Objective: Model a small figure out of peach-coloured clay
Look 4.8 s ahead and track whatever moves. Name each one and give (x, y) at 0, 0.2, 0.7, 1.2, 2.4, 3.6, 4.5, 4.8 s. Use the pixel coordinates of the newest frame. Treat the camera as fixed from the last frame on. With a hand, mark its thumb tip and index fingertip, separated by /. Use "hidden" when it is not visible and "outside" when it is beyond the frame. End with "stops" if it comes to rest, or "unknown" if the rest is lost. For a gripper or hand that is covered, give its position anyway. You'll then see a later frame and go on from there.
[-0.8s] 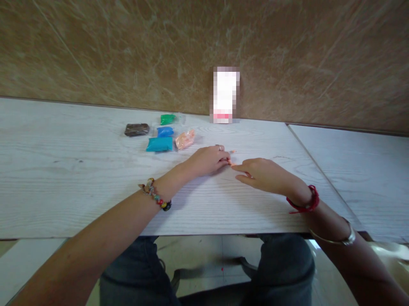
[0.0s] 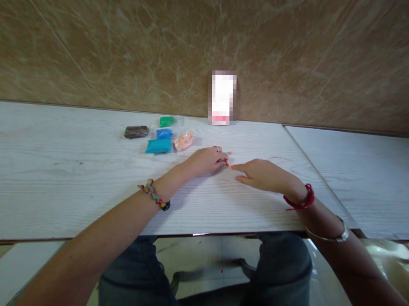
left hand: (226, 162)/(227, 164) (226, 163)/(227, 165) (227, 163)/(226, 165) (226, 163)/(227, 165) (227, 163)/(226, 164) (226, 163)/(228, 160) (225, 155)/(226, 155) (224, 156)/(226, 156)
right hand: (237, 177)/(229, 170) (238, 176)/(230, 170) (239, 173)/(232, 168) (238, 175)/(230, 167) (239, 175)/(229, 166) (229, 167)/(230, 166) (229, 161)/(230, 161) (237, 155)/(234, 155)

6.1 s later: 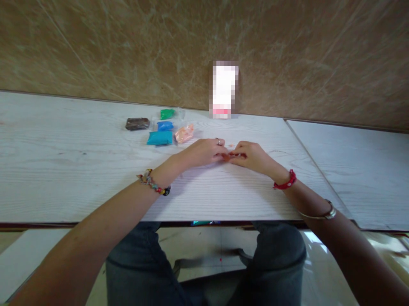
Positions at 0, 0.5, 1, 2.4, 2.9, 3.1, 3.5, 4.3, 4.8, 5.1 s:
left hand: (223, 158)/(226, 158) (221, 156)/(222, 156) (223, 158)/(220, 157) (224, 158)/(225, 159) (225, 161)/(223, 156) (223, 159)/(223, 158) (223, 160)/(224, 156) (222, 158)/(223, 156) (226, 146)/(225, 149) (233, 148)/(228, 152)
right hand: (228, 160)/(227, 160) (227, 158)/(229, 161) (226, 160)/(227, 159) (229, 157)/(227, 161) (228, 159)/(226, 158) (226, 159)/(225, 160) (228, 156)/(225, 155) (232, 151)/(229, 147) (231, 145)/(229, 146) (231, 145)/(228, 147)

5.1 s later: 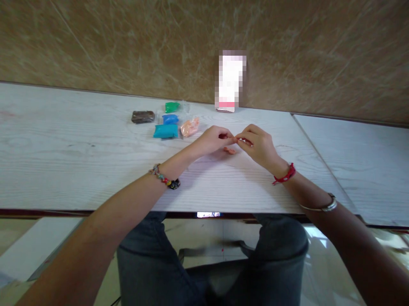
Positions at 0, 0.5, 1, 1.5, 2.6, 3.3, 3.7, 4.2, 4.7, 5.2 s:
bag of peach clay: (190, 127) (190, 127) (191, 126) (191, 126) (195, 127) (181, 123) (186, 123) (191, 124) stops
tiny pinch of peach clay: (235, 139) (235, 137) (236, 131) (211, 132) (204, 122) (231, 129) (234, 131) (204, 113) (196, 120) (208, 105)
left hand: (239, 141)/(234, 145) (237, 137)/(234, 143) (215, 120)/(213, 124) (195, 124)/(189, 124) (198, 126)/(192, 127) (214, 133)/(210, 125) (206, 129)/(206, 123) (195, 126)/(187, 129) stops
right hand: (237, 138)/(234, 140) (238, 138)/(234, 139) (236, 132)/(235, 133) (213, 135)/(212, 140) (206, 120)/(206, 122) (232, 131)/(230, 131) (233, 132)/(233, 133) (205, 118)/(203, 115) (198, 119)/(196, 123) (207, 106)/(207, 108)

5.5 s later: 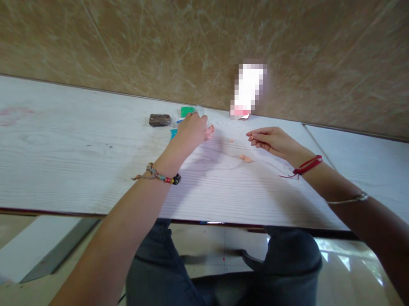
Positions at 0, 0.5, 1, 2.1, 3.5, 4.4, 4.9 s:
tiny pinch of peach clay: (248, 135) (253, 150) (255, 151) stops
left hand: (209, 134)/(205, 125) (221, 135)/(220, 129) (228, 140)/(226, 138) (232, 140)/(227, 139) (228, 141)/(225, 138) stops
right hand: (249, 137)/(248, 136) (253, 152)/(253, 152) (257, 150)/(253, 153) (256, 155)/(249, 154) (257, 154)/(254, 157) stops

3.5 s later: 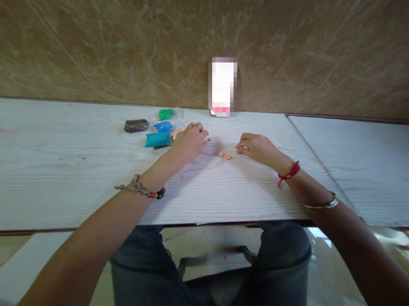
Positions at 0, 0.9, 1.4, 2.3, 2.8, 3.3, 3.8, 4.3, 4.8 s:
tiny pinch of peach clay: (236, 149) (238, 151) (236, 149) (233, 157) (237, 153) (237, 152) (236, 151) (234, 151) (232, 150)

